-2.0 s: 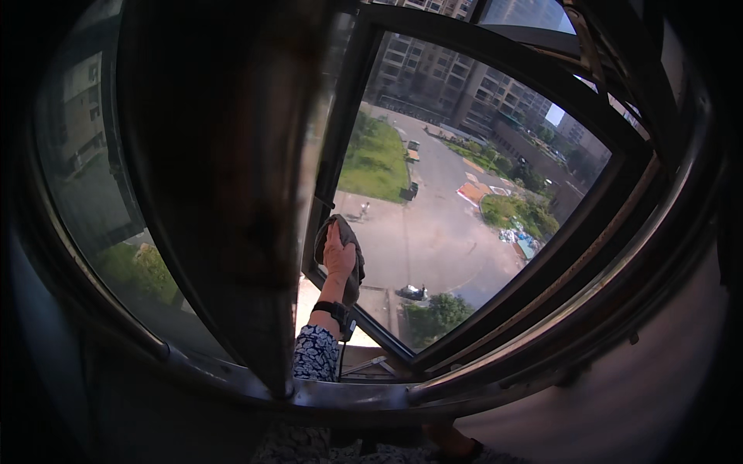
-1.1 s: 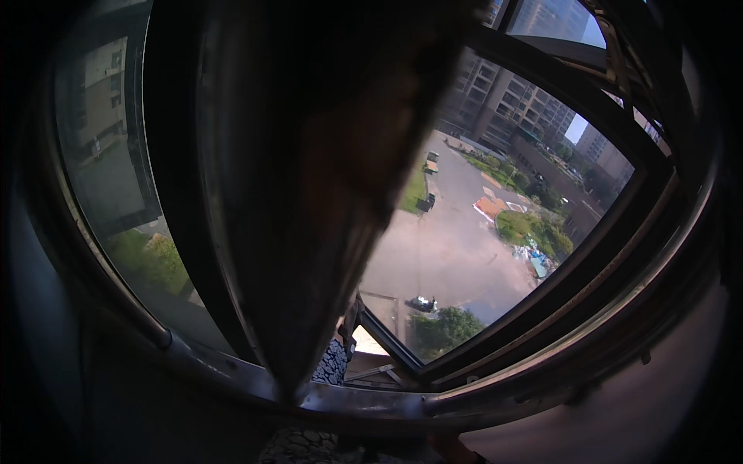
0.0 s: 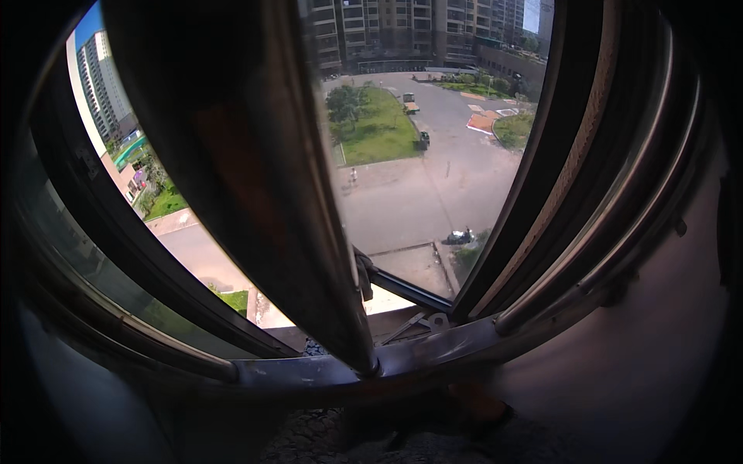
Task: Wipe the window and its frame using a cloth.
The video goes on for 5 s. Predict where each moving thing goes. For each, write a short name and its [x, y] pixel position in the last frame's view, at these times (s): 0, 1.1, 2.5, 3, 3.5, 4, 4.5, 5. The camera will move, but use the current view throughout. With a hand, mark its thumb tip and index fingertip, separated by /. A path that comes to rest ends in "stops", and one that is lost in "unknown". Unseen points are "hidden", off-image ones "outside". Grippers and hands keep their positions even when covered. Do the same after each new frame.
gray cleaning cloth: [363, 276] [330, 285] [324, 286] [358, 297] [417, 319] [414, 332] hidden hidden
left hand: [340, 259]/[327, 241] [310, 241]/[304, 225] [325, 272]/[331, 259] [357, 285]/[365, 280] [412, 318]/[428, 307] [400, 341]/[417, 335] [355, 329]/[361, 314] [351, 329]/[353, 315]
right hand: [435, 394]/[430, 383] [420, 363]/[436, 359] [428, 362]/[439, 367] [428, 358]/[439, 359] [424, 358]/[434, 361] [414, 360]/[424, 362] [407, 364]/[416, 363] [409, 368]/[417, 365]

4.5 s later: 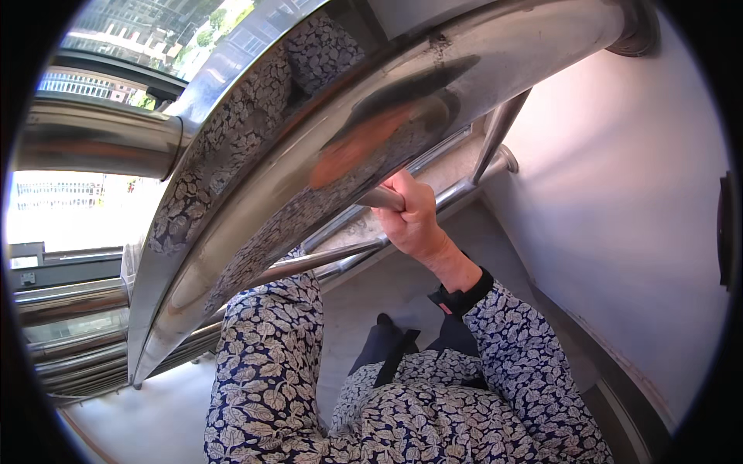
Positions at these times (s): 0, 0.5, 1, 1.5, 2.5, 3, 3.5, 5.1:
gray cleaning cloth: hidden hidden hidden hidden [380, 257] [434, 235] [401, 184] [314, 223]
left hand: [328, 176]/[328, 157] [323, 179]/[319, 162] [329, 195]/[323, 180] [331, 207]/[324, 194] [364, 254]/[365, 238] [335, 321]/[336, 314] [359, 377]/[357, 374] [401, 413]/[403, 411]
right hand: [370, 196]/[380, 190] [375, 200]/[382, 193] [368, 204]/[371, 197] [382, 193]/[386, 184] [381, 280]/[382, 255] [428, 235]/[433, 211] [395, 190]/[392, 175] [331, 218]/[321, 215]

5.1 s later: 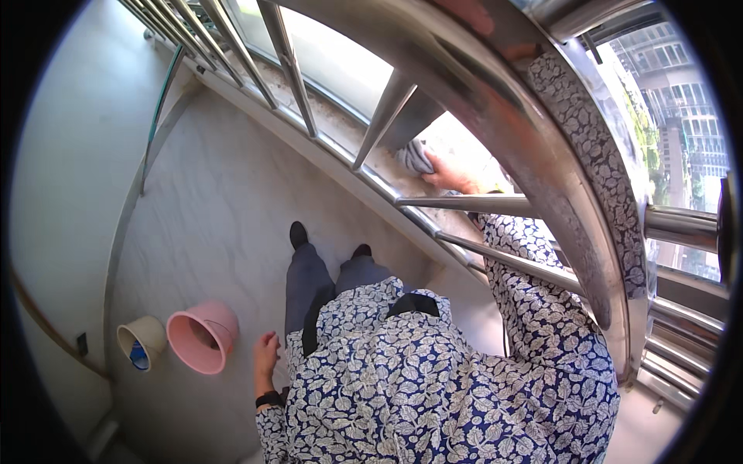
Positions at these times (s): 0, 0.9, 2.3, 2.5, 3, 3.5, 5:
gray cleaning cloth: [416, 157] [421, 162] [508, 217] [462, 191] [502, 246] hidden [461, 146]
left hand: [276, 335]/[275, 331] [279, 326]/[280, 323] [306, 335]/[312, 333] [301, 328]/[306, 326] [312, 339]/[316, 336] [311, 344]/[316, 343] [302, 330]/[304, 326]
right hand: [431, 177]/[428, 161] [447, 178]/[426, 165] [525, 237]/[524, 230] [476, 208]/[470, 199] [489, 239]/[483, 229] [498, 254]/[492, 247] [510, 105]/[503, 94]

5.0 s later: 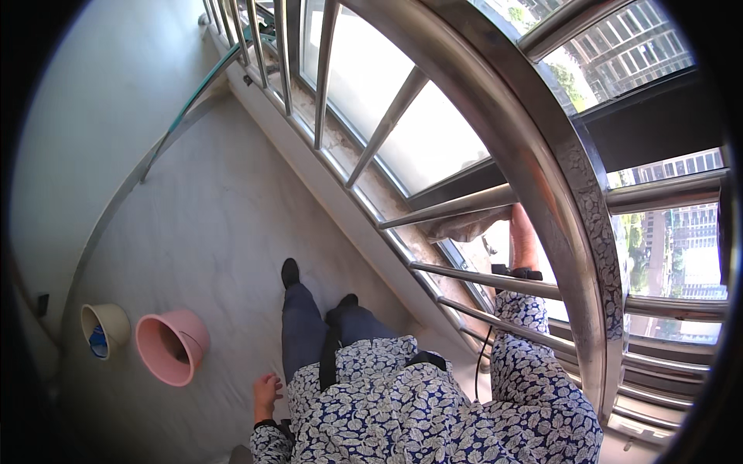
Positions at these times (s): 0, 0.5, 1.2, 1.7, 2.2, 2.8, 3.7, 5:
gray cleaning cloth: [462, 225] [496, 117] [587, 83] [449, 108] [448, 52] [506, 174] [382, 317] [173, 108]
left hand: [274, 376]/[274, 373] [273, 350]/[274, 346] [254, 273]/[254, 265] [274, 278]/[272, 268] [247, 313]/[243, 307] [257, 304]/[255, 297] [219, 266]/[222, 259] [158, 100]/[175, 93]
right hand: [506, 195]/[502, 186] [519, 176]/[515, 165] [574, 100]/[567, 80] [491, 105]/[464, 108] [484, 57]/[472, 45] [517, 192]/[512, 188] [395, 312]/[397, 305] [191, 106]/[191, 86]

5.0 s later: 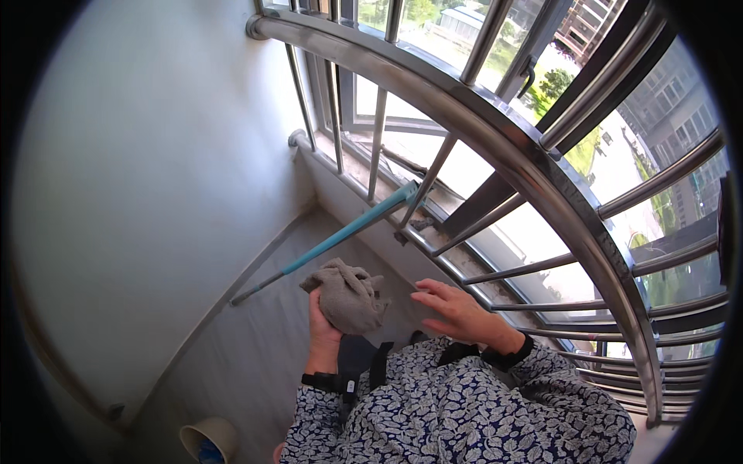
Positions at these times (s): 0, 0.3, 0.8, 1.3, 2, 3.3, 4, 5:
gray cleaning cloth: [347, 296] [296, 273] [306, 234] [309, 155] [314, 173] [303, 157] [301, 64] [317, 159]
left hand: [316, 285]/[335, 272] [274, 262]/[293, 249] [285, 220]/[302, 215] [304, 143]/[301, 138] [306, 163]/[306, 161] [316, 147]/[315, 146] [272, 56]/[288, 55] [320, 158]/[309, 147]
right hand: [430, 325]/[419, 301] [510, 296]/[513, 277] [567, 227]/[571, 207] [598, 204]/[596, 185] [625, 256]/[634, 242] [624, 247]/[633, 237] [620, 247]/[630, 234] [618, 241]/[629, 225]

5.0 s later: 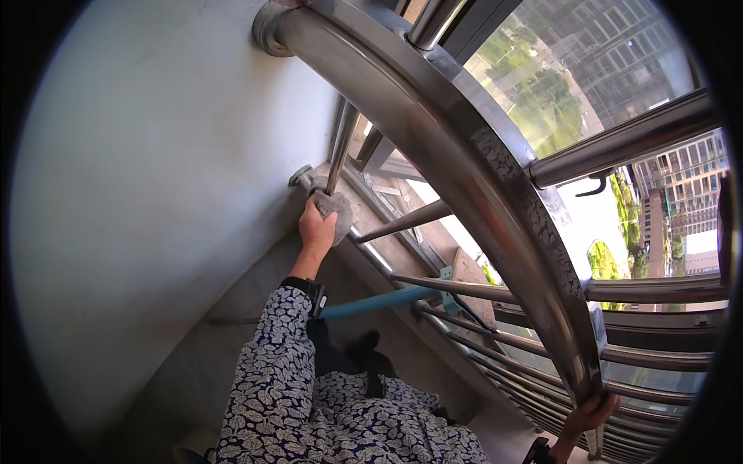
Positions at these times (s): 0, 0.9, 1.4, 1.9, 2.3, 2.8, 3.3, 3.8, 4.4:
gray cleaning cloth: [332, 213] [386, 229] [343, 252] [345, 206] [351, 250] [327, 215] [306, 195] [367, 265] [352, 236]
left hand: [337, 213]/[322, 195] [402, 236]/[391, 217] [344, 243]/[335, 233] [365, 204]/[355, 193] [351, 241]/[351, 239] [316, 199]/[319, 200] [297, 186]/[304, 189] [361, 245]/[364, 246] [355, 231]/[347, 214]
right hand: [600, 396]/[614, 385] [596, 394]/[611, 385] [598, 398]/[613, 390] [601, 401]/[616, 393] [604, 403]/[619, 396] [603, 402]/[613, 399] [603, 409]/[604, 407] [607, 401]/[619, 394] [605, 408]/[615, 397]

